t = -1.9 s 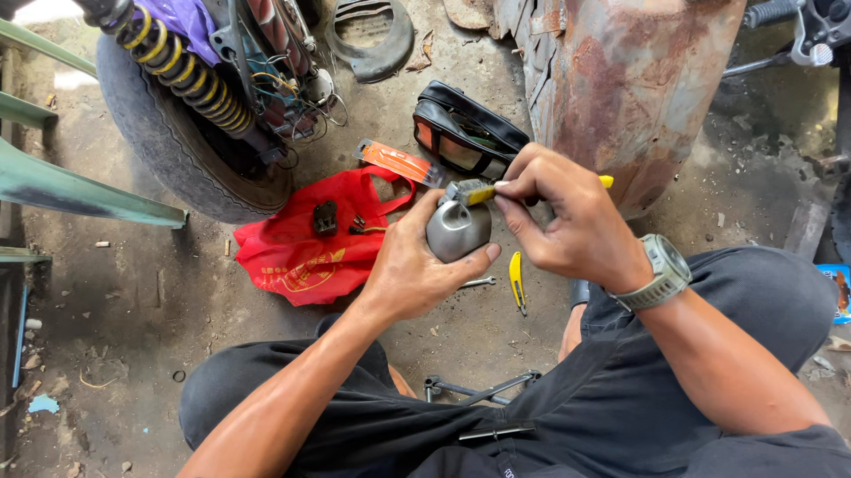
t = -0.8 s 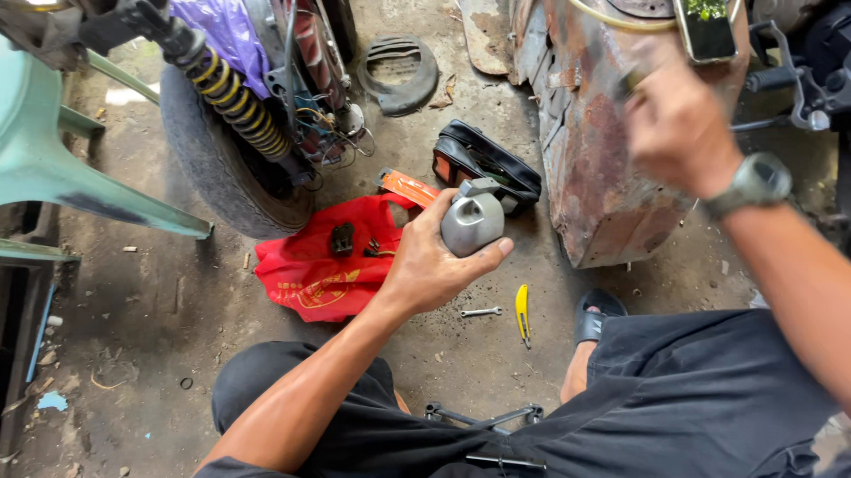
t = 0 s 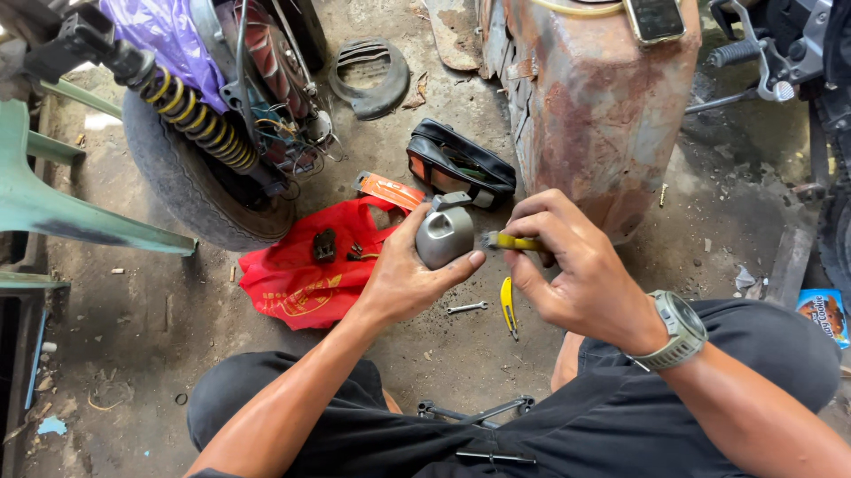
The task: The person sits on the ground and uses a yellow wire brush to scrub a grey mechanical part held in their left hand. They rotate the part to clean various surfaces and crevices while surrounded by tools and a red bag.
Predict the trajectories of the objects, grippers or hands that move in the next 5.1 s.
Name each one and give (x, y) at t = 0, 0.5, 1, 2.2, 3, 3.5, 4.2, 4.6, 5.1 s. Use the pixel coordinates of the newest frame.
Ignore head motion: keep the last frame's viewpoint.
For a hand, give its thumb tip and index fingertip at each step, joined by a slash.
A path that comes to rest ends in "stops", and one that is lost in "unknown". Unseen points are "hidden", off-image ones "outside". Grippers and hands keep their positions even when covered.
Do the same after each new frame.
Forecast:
grey metal mechanical part: (445, 234) (461, 231) (483, 227) (448, 275) (451, 281) (451, 288) (456, 291) (450, 291) (446, 286)
yellow wire brush: (528, 243) (559, 239) (563, 239) (526, 253) (511, 284) (511, 269) (516, 272) (523, 279) (501, 314)
left hand: (482, 256)/(454, 233) (494, 254)/(472, 213) (524, 257)/(496, 202) (410, 253)/(459, 266) (421, 254)/(456, 269) (431, 260)/(453, 274) (433, 263)/(462, 278) (426, 256)/(456, 268) (417, 258)/(445, 259)
right hand: (509, 250)/(507, 238) (538, 246)/(542, 234) (537, 245)/(534, 229) (494, 256)/(505, 262) (483, 292)/(495, 296) (497, 269)/(507, 272) (499, 275)/(512, 280) (494, 285)/(507, 290) (472, 325)/(485, 330)

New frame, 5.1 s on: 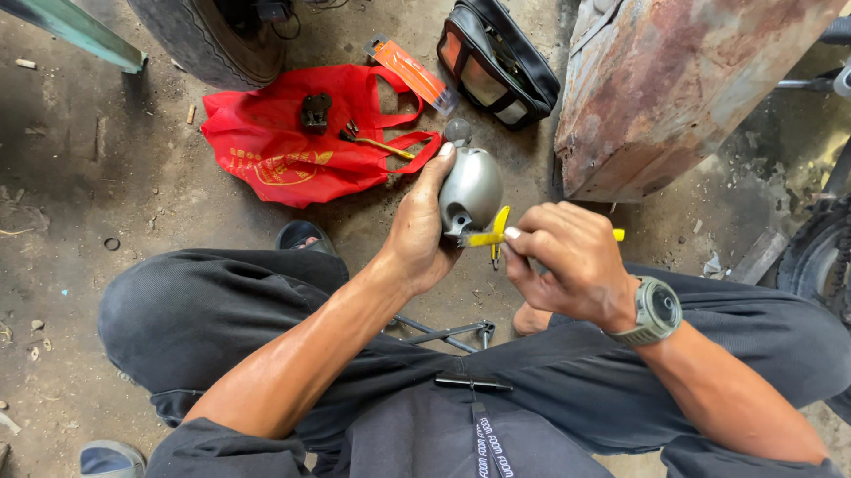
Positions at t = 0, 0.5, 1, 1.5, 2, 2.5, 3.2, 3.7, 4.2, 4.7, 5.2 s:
yellow wire brush: (540, 238) (527, 241) (523, 247) (522, 244) (520, 248) (527, 235) (543, 213) (533, 240) (557, 203) (548, 216) (579, 189)
left hand: (449, 147)/(475, 159) (446, 136)/(476, 154) (459, 152)/(492, 176) (448, 145)/(486, 161) (454, 148)/(489, 169) (442, 136)/(473, 153) (446, 143)/(473, 155) (450, 144)/(478, 157) (449, 151)/(475, 168) (454, 156)/(480, 173) (459, 158)/(479, 176)
right hand: (502, 241)/(514, 250) (499, 237)/(511, 249) (495, 243)/(506, 254) (495, 244)/(506, 252) (491, 247)/(502, 256) (500, 235)/(511, 242) (522, 210)/(532, 228) (499, 247)/(514, 257) (527, 210)/(537, 213) (509, 235)/(516, 236) (536, 203)/(548, 212)

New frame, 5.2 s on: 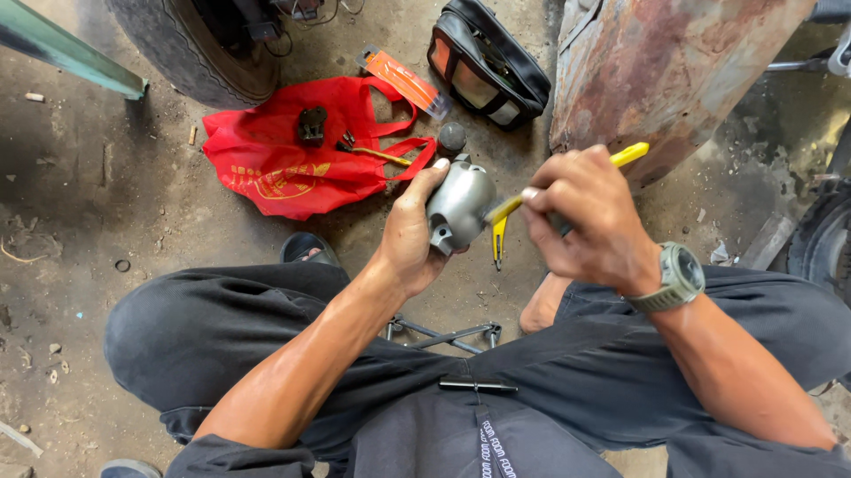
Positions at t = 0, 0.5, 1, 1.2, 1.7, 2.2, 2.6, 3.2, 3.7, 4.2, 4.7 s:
yellow wire brush: (564, 186) (552, 203) (554, 198) (552, 207) (558, 201) (576, 184) (563, 200) (580, 184) (546, 223) (572, 193) (558, 206)
right hand: (523, 202)/(535, 210) (513, 225)/(527, 234) (516, 219)/(526, 229) (513, 229)/(523, 234) (518, 224)/(527, 229) (531, 200)/(544, 212) (520, 225)/(530, 232) (532, 198)/(547, 210) (504, 246)/(511, 257) (522, 211)/(534, 223) (513, 224)/(523, 234)

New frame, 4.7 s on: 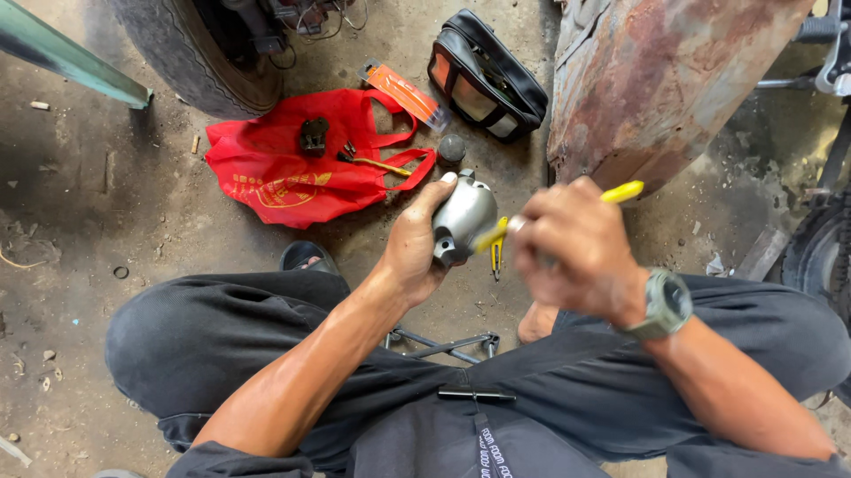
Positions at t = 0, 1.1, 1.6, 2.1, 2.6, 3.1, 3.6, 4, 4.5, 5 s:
yellow wire brush: (556, 216) (537, 232) (567, 203) (549, 220) (556, 213) (583, 191) (537, 237) (543, 228) (571, 201) (547, 232)
left hand: (454, 177)/(469, 199) (458, 176)/(471, 202) (454, 175)/(471, 198) (453, 174)/(469, 196) (450, 173)/(468, 195) (454, 179)/(470, 202) (448, 172)/(464, 194) (447, 174)/(462, 194) (448, 194)/(460, 211) (448, 196)/(464, 206)
right hand: (512, 234)/(522, 244) (494, 249)/(506, 262) (521, 214)/(532, 227) (503, 235)/(514, 245) (512, 222)/(518, 232) (535, 188)/(544, 199) (497, 254)/(497, 258) (501, 241)/(500, 247) (525, 206)/(535, 215) (505, 247)/(511, 253)

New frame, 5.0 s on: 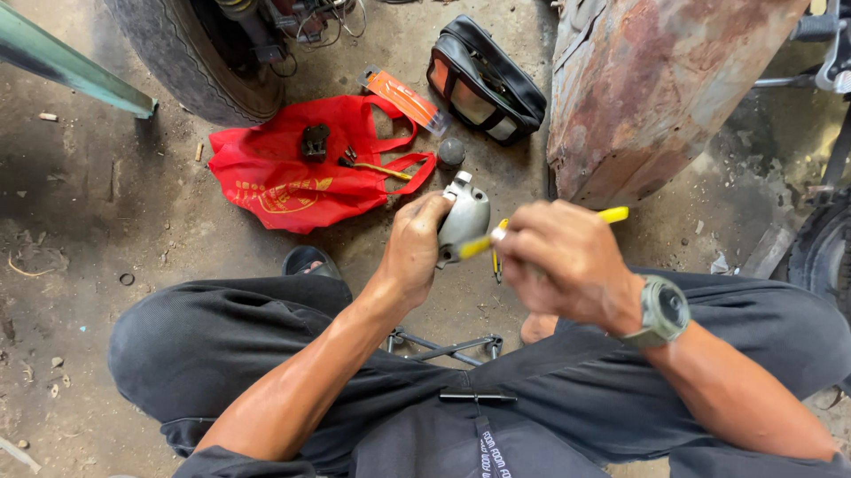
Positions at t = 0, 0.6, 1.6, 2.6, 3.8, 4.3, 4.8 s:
yellow wire brush: (543, 232) (542, 233) (538, 236) (553, 222) (555, 218) (558, 213) (550, 228)
left hand: (445, 199)/(462, 208) (452, 202)/(466, 208) (459, 186)/(468, 190) (449, 184)/(461, 200) (449, 181)/(461, 199) (442, 185)/(453, 200) (449, 184)/(459, 202)
right hand: (501, 249)/(507, 254) (503, 243)/(509, 255) (496, 249)/(502, 259) (511, 237)/(516, 244) (512, 230)/(519, 239) (514, 221)/(520, 231) (505, 235)/(514, 245)

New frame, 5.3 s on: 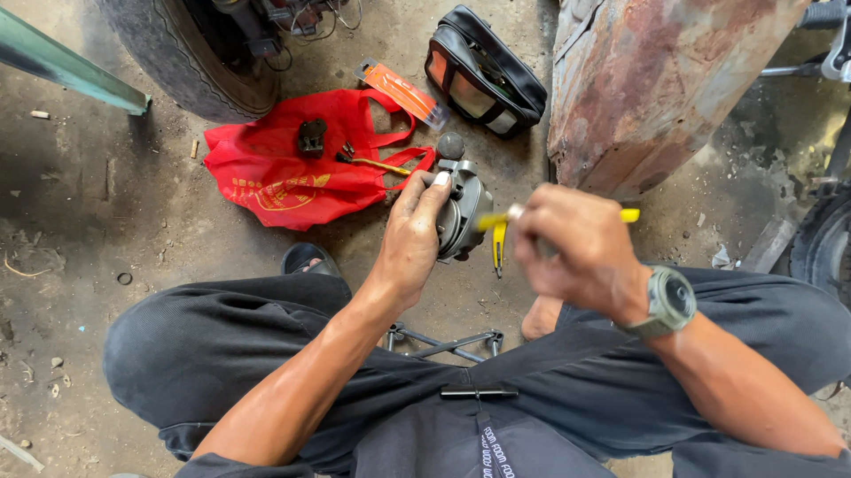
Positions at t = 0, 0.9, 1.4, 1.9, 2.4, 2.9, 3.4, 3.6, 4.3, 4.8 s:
yellow wire brush: (556, 219) (546, 236) (572, 208) (556, 228) (558, 216) (560, 215) (544, 226) (560, 213) (563, 210) (567, 208)
left hand: (448, 179)/(459, 200) (439, 184)/(454, 199) (454, 206)/(460, 184) (464, 200)/(469, 182) (434, 181)/(454, 189) (448, 184)/(459, 185) (438, 182)/(455, 184) (454, 192)/(465, 183) (437, 184)/(464, 182) (444, 183)/(458, 156)
right hand: (513, 226)/(522, 239) (504, 248)/(515, 260) (527, 210)/(537, 219) (514, 241)/(521, 245) (517, 227)/(526, 232) (521, 216)/(524, 223) (506, 240)/(509, 243) (522, 216)/(528, 227) (520, 212)/(530, 221) (520, 213)/(531, 218)

